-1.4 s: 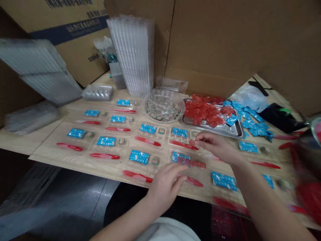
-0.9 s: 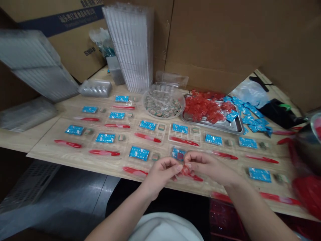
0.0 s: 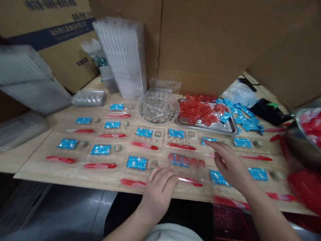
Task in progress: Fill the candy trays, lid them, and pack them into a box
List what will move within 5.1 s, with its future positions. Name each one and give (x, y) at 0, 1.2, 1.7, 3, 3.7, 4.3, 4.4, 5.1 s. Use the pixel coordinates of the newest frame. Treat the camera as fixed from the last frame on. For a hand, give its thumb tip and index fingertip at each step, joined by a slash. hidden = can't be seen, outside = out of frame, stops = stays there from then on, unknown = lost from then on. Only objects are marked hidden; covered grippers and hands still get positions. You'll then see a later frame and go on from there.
clear plastic candy tray: (186, 163) (261, 155) (253, 151) stops
clear plastic candy tray: hidden hidden (161, 95) (190, 163) (189, 173) (185, 163) stops
red wrapped candy: hidden hidden hidden (219, 120) (200, 173) (198, 160) stops
left hand: (171, 182)/(178, 182) (257, 175)/(261, 156) (200, 186)/(203, 178) (183, 168)/(190, 161) (199, 170)/(197, 174) (188, 180)/(192, 181) stops

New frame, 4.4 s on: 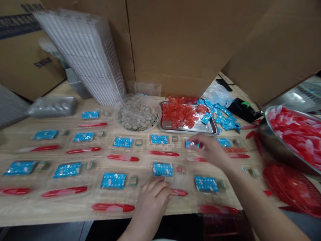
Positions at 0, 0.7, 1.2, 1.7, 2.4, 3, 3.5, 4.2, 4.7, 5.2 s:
clear plastic candy tray: (169, 172) (167, 173) (166, 187) (167, 175) (166, 173) (166, 173) (165, 177) (168, 174) stops
red wrapped candy: hidden (195, 114) (171, 179) (170, 171) (171, 170) (171, 170) (171, 170) (171, 170) hidden hidden
red wrapped candy: hidden hidden hidden hidden (181, 149) (177, 166) (163, 170) hidden hidden hidden
red wrapped candy: hidden hidden hidden hidden hidden hidden hidden (184, 134) (166, 176) (164, 185)
left hand: (169, 193)/(174, 193) (170, 195)/(175, 193) (171, 184)/(168, 186) (166, 196)/(172, 195) (168, 187)/(171, 180) (167, 192)/(166, 186) (163, 198)/(166, 200) (162, 181)/(164, 173) (169, 184)/(159, 170) (165, 186)/(163, 190)
right hand: (188, 146)/(186, 142) (194, 114)/(193, 115) (174, 184)/(169, 178) (171, 171)/(168, 172) (184, 153)/(181, 148) (178, 170)/(178, 163) (163, 171)/(162, 170) (184, 136)/(184, 125) (171, 179)/(167, 177) (169, 194)/(168, 181)

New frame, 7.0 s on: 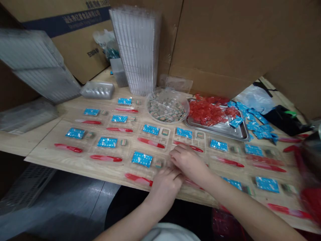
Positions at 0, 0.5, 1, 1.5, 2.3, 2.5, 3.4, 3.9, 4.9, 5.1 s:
clear plastic candy tray: (185, 169) (190, 167) (203, 164) (273, 202) (280, 206) (288, 203) stops
clear plastic candy tray: hidden hidden hidden hidden hidden hidden (205, 146) (199, 155) (199, 172) (199, 172)
red wrapped candy: (206, 166) (206, 166) (226, 171) (293, 204) hidden hidden hidden hidden hidden hidden
red wrapped candy: hidden hidden (226, 169) (297, 208) hidden hidden hidden hidden hidden hidden
red wrapped candy: hidden hidden (212, 164) (283, 206) hidden hidden hidden hidden hidden hidden
red wrapped candy: (187, 158) (193, 159) (201, 160) (269, 204) hidden hidden hidden hidden hidden hidden
red wrapped candy: hidden hidden hidden hidden hidden hidden hidden (211, 123) (213, 174) (212, 173)
left hand: (182, 181)/(186, 178) (182, 182)/(186, 179) (198, 183)/(210, 186) (268, 187)/(278, 177) (282, 221)/(288, 218) (243, 206)/(251, 206) (192, 147)/(189, 145) (198, 159)/(204, 151) (213, 179)/(213, 181) (208, 172)/(207, 177)
right hand: (174, 159)/(174, 162) (172, 156)/(172, 158) (249, 190)/(239, 169) outside (289, 191)/(285, 184) (232, 141)/(226, 138) (220, 166)/(209, 161) (212, 124)/(211, 122) (215, 180)/(209, 173) (214, 177)/(211, 172)

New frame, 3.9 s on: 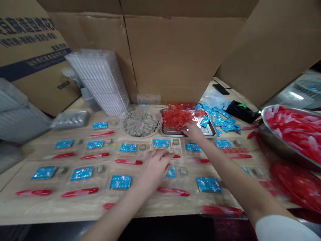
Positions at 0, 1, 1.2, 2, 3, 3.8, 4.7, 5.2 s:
clear plastic candy tray: (172, 163) (170, 181) (170, 181) (170, 181) (170, 178) (174, 174) (169, 175) (168, 176)
red wrapped candy: (183, 128) (181, 178) (180, 178) (185, 174) (180, 170) (182, 174) stops
left hand: (171, 167)/(175, 158) (180, 185)/(181, 186) (176, 179)/(177, 183) (172, 180)/(177, 181) (174, 193)/(179, 193) (179, 199)/(185, 189) (170, 198)/(176, 189) (168, 198)/(176, 187)
right hand: (183, 129)/(182, 127) (182, 184)/(180, 178) (180, 182)/(180, 177) (184, 179)/(183, 174) (181, 171)/(175, 165) (318, 185)/outside (180, 164)/(180, 165) (175, 169)/(175, 173)

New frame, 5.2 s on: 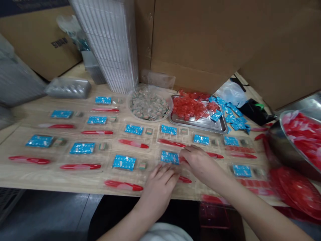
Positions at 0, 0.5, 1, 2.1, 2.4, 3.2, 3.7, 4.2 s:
red wrapped candy: (182, 159) (182, 159) (183, 163) (188, 171) (184, 162) (180, 163) stops
red wrapped candy: hidden hidden hidden hidden hidden (201, 118) (173, 160) (172, 161)
left hand: (172, 184)/(182, 175) (173, 183)/(181, 176) (173, 183)/(181, 176) (186, 179)/(189, 180) (172, 185)/(179, 180) (171, 184)/(178, 178) stops
right hand: (183, 159)/(183, 162) (183, 159)/(183, 159) (183, 163)/(181, 165) (190, 168)/(190, 171) (184, 167)/(182, 160) (198, 119)/(198, 119) (173, 161)/(173, 164) (188, 115)/(188, 111)

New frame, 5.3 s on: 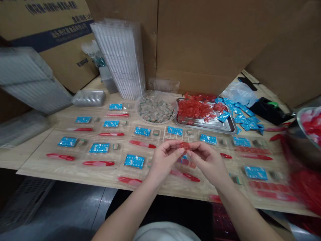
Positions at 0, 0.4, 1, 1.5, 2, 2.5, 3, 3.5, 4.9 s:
red wrapped candy: (185, 146) (185, 150) (189, 147) (170, 156) (172, 156) hidden hidden hidden hidden
red wrapped candy: hidden hidden hidden hidden (187, 120) (186, 121) (179, 147) (179, 150) (164, 153)
left hand: (185, 148)/(183, 142) (186, 152)/(180, 152) (172, 168)/(175, 160) (169, 179)/(174, 178) (170, 175)/(176, 174) (175, 153)/(178, 149) (178, 149)/(175, 146) (179, 153)/(175, 149) (169, 178)/(173, 176)
right hand: (185, 151)/(185, 149) (187, 155)/(182, 149) (189, 153)/(185, 147) (173, 158)/(171, 155) (193, 122)/(190, 121) (186, 121)/(185, 121) (182, 150)/(181, 146) (183, 155)/(179, 153) (165, 154)/(165, 155)

